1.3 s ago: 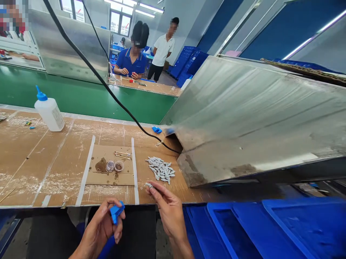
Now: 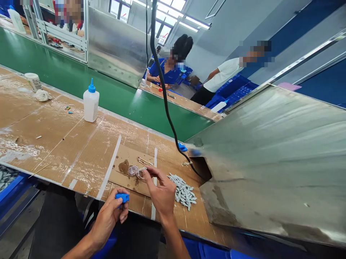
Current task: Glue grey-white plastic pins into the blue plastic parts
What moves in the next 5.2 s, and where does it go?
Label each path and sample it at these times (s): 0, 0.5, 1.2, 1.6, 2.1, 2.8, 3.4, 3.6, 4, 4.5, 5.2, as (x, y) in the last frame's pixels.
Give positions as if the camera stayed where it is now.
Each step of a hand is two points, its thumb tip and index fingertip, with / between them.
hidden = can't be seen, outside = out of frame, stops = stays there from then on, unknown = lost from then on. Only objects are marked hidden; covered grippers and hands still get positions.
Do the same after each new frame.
blue plastic part: (123, 198) (140, 197) (162, 210) hidden (224, 243) (148, 96) stops
blue plastic part: hidden hidden hidden hidden hidden hidden hidden hidden hidden (291, 258) (133, 205)
grey-white plastic pin: (142, 170) (149, 199) (152, 213) (160, 230) (162, 229) (140, 96) stops
left hand: (122, 195)/(127, 194) (126, 194)/(130, 194) (126, 207)/(131, 196) (128, 228)/(136, 218) (128, 215)/(132, 207) (112, 122)/(115, 121) unknown
right hand: (145, 171)/(145, 168) (147, 203)/(147, 199) (141, 215)/(140, 212) (141, 232)/(143, 229) (144, 229)/(148, 220) unknown

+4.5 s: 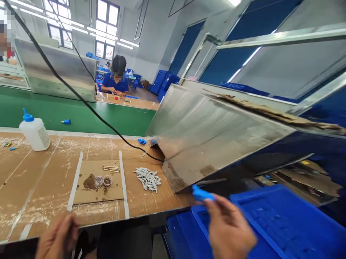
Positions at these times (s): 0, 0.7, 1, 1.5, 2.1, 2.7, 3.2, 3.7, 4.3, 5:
blue plastic part: (202, 194) (94, 212) (100, 210) (93, 214) (90, 218) (69, 212) (63, 210) (70, 204) (75, 212) (87, 222)
grey-white plastic pin: hidden hidden hidden hidden (133, 176) (103, 176) (96, 181) (99, 200) (95, 216) (100, 230)
left hand: (84, 216)/(89, 229) (96, 211)/(102, 204) (100, 211)/(105, 206) (101, 217)/(104, 208) (95, 216)/(99, 216) (83, 214)/(91, 208) (79, 211)/(88, 207) (85, 207)/(91, 204) (87, 222)/(92, 213) (89, 240)/(95, 226)
right hand: (202, 195)/(206, 192) (143, 171)/(145, 164) (134, 177)/(134, 167) (132, 178)/(130, 177) (135, 178)/(134, 175) (106, 175)/(103, 172) (99, 178)/(96, 178) (104, 198)/(102, 195) (96, 219)/(91, 214) (100, 236)/(99, 232)

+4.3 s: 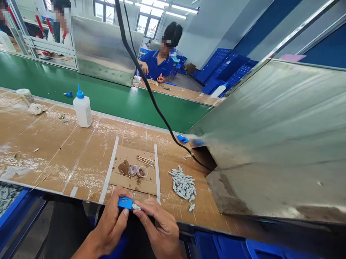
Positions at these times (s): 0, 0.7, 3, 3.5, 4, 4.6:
blue plastic part: (126, 203) (142, 222) (110, 101) stops
blue plastic part: hidden hidden hidden hidden (165, 228) (139, 208)
grey-white plastic pin: (136, 207) (142, 224) hidden hidden hidden hidden
grey-white plastic pin: (192, 208) (192, 208) (192, 208) (192, 208) (192, 208) (189, 201)
left hand: (125, 207)/(129, 199) (127, 225)/(133, 215) unknown
right hand: (136, 209)/(133, 204) (141, 229)/(142, 227) (302, 198)/(286, 197) unknown

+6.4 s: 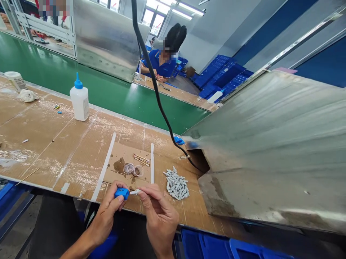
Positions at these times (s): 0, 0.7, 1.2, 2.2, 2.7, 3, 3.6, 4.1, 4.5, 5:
blue plastic part: (122, 193) (143, 218) (142, 174) (138, 91) stops
blue plastic part: hidden hidden hidden hidden hidden hidden (134, 207) (127, 203) (124, 199) (125, 203)
grey-white plastic pin: (135, 192) (141, 218) (136, 176) (127, 89) (127, 89) (127, 89) (127, 89) (127, 89) (127, 89) hidden
grey-white plastic pin: hidden hidden hidden hidden hidden hidden hidden (178, 197) (157, 203) (156, 181)
left hand: (123, 193)/(127, 192) (122, 216)/(129, 213) (106, 164)/(108, 162) (93, 156)/(94, 154) (97, 160)/(98, 158) (95, 159)/(96, 157) (138, 214)/(138, 200) (132, 205)/(133, 194) (131, 201)/(130, 193) (129, 205)/(126, 200)
right hand: (141, 193)/(139, 191) (134, 219)/(133, 217) (148, 204)/(151, 194) unknown

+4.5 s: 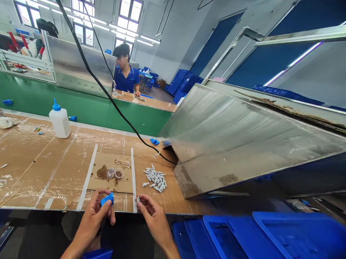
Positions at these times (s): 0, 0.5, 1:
grey-white plastic pin: (138, 199) (133, 179) (113, 171)
left hand: (112, 199)/(113, 194) (110, 203)/(109, 200) (102, 196)/(103, 195)
right hand: (141, 201)/(139, 195) (135, 179)/(135, 178) (115, 167)/(114, 168)

